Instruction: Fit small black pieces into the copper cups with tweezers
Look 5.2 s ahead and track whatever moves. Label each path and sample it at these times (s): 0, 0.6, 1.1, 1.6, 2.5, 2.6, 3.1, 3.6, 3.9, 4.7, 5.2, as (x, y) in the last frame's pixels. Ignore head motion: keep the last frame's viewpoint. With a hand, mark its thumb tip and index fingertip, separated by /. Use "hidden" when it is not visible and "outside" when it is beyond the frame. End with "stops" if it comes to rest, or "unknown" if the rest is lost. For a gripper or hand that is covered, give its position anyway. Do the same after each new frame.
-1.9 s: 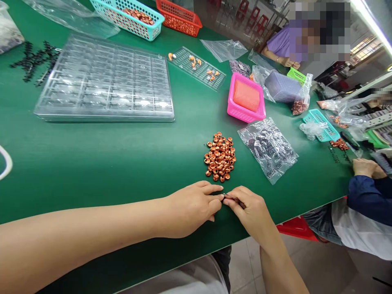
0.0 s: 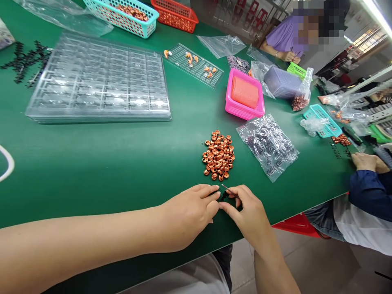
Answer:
metal tweezers: (232, 193) (234, 196) (236, 196) (235, 195) (232, 192) (233, 193) (233, 196) (238, 199) (238, 201) (256, 209) (245, 202)
left hand: (167, 221)/(169, 212) (171, 220)/(171, 214) (171, 218)/(167, 216) (171, 220)/(168, 217) (171, 214)/(168, 212) (172, 215)/(169, 212) (171, 220)/(169, 218) (165, 225)/(165, 219) (169, 223)/(166, 222) (168, 194)/(171, 194) (170, 190)/(173, 190)
right hand: (179, 200)/(183, 194) (182, 195)/(181, 199) (186, 195)/(185, 200) (187, 196)/(185, 197) (181, 199)/(182, 194) (181, 197)/(181, 194) (183, 195)/(182, 200) (190, 198)/(187, 197) (191, 197)/(187, 198) (206, 207)/(201, 200) (198, 203)/(197, 199)

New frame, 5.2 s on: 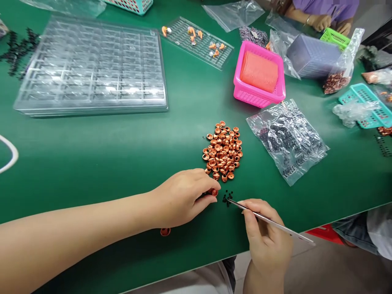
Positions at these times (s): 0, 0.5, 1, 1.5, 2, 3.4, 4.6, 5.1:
metal tweezers: (269, 221) (267, 222) (267, 223) (267, 224) (266, 224) (256, 235) (249, 238) (253, 244)
copper cup: (214, 192) (212, 191) (212, 192) (213, 192) (213, 192) (214, 198) stops
left hand: (170, 195)/(173, 195) (169, 195)/(174, 195) (170, 195)/(173, 194) (169, 196)/(174, 195) (169, 196)/(173, 195) (175, 201)/(173, 201) stops
right hand: (204, 212)/(203, 207) (203, 212)/(201, 208) (202, 212)/(200, 208) (200, 212)/(199, 207) (200, 212)/(199, 208) (190, 221)/(190, 214) (185, 222)/(183, 215) (186, 222)/(185, 218)

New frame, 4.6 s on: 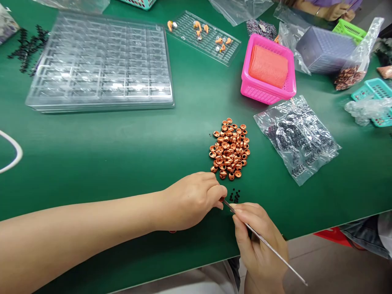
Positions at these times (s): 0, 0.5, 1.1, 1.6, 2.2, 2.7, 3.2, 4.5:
metal tweezers: (263, 240) (268, 247) (269, 248) (269, 245) (272, 245) (269, 245) (268, 250) hidden
copper cup: (222, 199) (224, 200) (224, 200) (223, 199) (223, 205) (223, 206) (225, 206) (230, 207)
left hand: (182, 199)/(177, 200) (183, 201)/(180, 201) (183, 203)/(180, 202) (182, 205)/(179, 202) (182, 205)/(180, 208) (182, 205)/(179, 209) (183, 202)/(180, 205) (182, 208)/(185, 208)
right hand: (193, 221)/(192, 214) (194, 222)/(195, 217) (196, 222)/(197, 218) (195, 222)/(196, 216) (199, 224)/(196, 220) (195, 224)/(193, 218) (194, 223)/(193, 218) (208, 227)/(204, 218)

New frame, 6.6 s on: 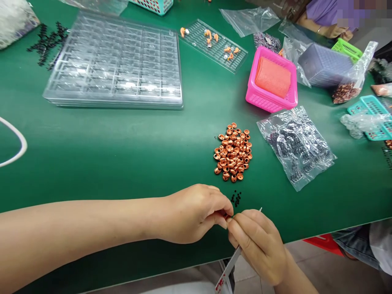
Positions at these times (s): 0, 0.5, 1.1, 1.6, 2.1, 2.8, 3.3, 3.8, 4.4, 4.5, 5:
metal tweezers: (235, 257) (234, 254) (257, 264) (234, 254) (232, 257) (281, 248) (279, 245) (269, 238) (264, 237) (263, 238) (311, 241)
copper cup: (226, 216) (227, 217) (232, 218) (228, 218) (227, 220) (238, 211) (236, 212) (205, 210) (203, 208) (203, 208) hidden
left hand: (182, 216)/(185, 225) (182, 215)/(186, 221) (187, 218)/(187, 217) (184, 216)/(187, 221) (180, 215)/(184, 223) (189, 214)/(189, 207) (187, 214)/(187, 210) (159, 212)/(151, 212) (177, 172)/(179, 169) (174, 171)/(178, 171) (167, 189)/(173, 192)
right hand: (199, 239)/(179, 224) (189, 232)/(178, 225) (198, 225)/(194, 220) (192, 234)/(181, 219) (185, 233)/(176, 225) (211, 214)/(214, 212) (212, 214)/(214, 210) (209, 213)/(212, 209) (207, 213)/(208, 206) (208, 212)/(209, 206) (272, 238)/(236, 208)

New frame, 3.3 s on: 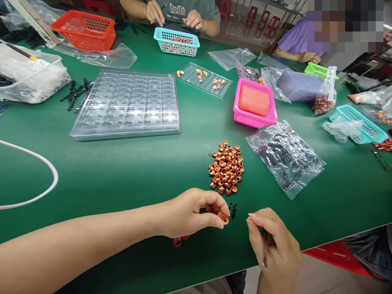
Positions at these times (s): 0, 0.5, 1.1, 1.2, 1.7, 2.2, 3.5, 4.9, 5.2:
metal tweezers: (265, 247) (257, 242) (252, 241) (252, 241) (286, 237) (275, 225) (270, 225) (270, 232) (270, 231)
copper cup: (225, 219) (199, 220) (197, 218) (197, 218) hidden hidden hidden hidden hidden
left hand: (181, 224)/(182, 221) (157, 226)/(150, 226) (172, 186)/(174, 183) (170, 186)/(173, 185) (164, 203)/(171, 206) (169, 210)/(176, 215) (173, 221)/(173, 210) (179, 211)/(182, 212) (179, 210)/(182, 210)
right hand: (207, 224)/(206, 219) (204, 224)/(204, 218) (202, 223)/(201, 216) (203, 223)/(201, 215) (257, 240)/(225, 214) (229, 219)/(220, 214) (215, 219)/(217, 215) (210, 223)/(210, 220) (210, 221)/(211, 219)

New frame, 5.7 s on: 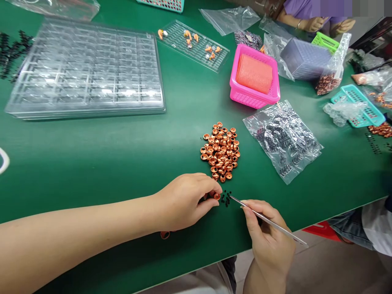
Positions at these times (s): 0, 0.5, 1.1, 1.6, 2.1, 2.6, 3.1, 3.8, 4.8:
metal tweezers: (268, 220) (261, 232) (254, 229) (253, 232) (252, 236) (252, 234) (253, 232) (265, 235) (266, 232)
copper cup: (216, 196) (216, 198) (214, 197) (214, 197) (214, 197) (214, 198) (213, 204) (217, 203) (191, 210)
left hand: (172, 199)/(175, 198) (173, 202)/(175, 201) (173, 202)/(176, 200) (173, 201)/(175, 200) (173, 201)/(175, 200) (173, 201)/(175, 200) (167, 204)/(175, 209) (174, 205)/(177, 208) (171, 180)/(169, 177)
right hand: (204, 210)/(204, 207) (195, 219)/(197, 219) (192, 219)/(192, 217) (191, 219)/(192, 217) (192, 221)/(192, 220) (192, 220)/(190, 218) (193, 220)/(191, 219) (197, 221)/(202, 222) (199, 219)/(203, 218)

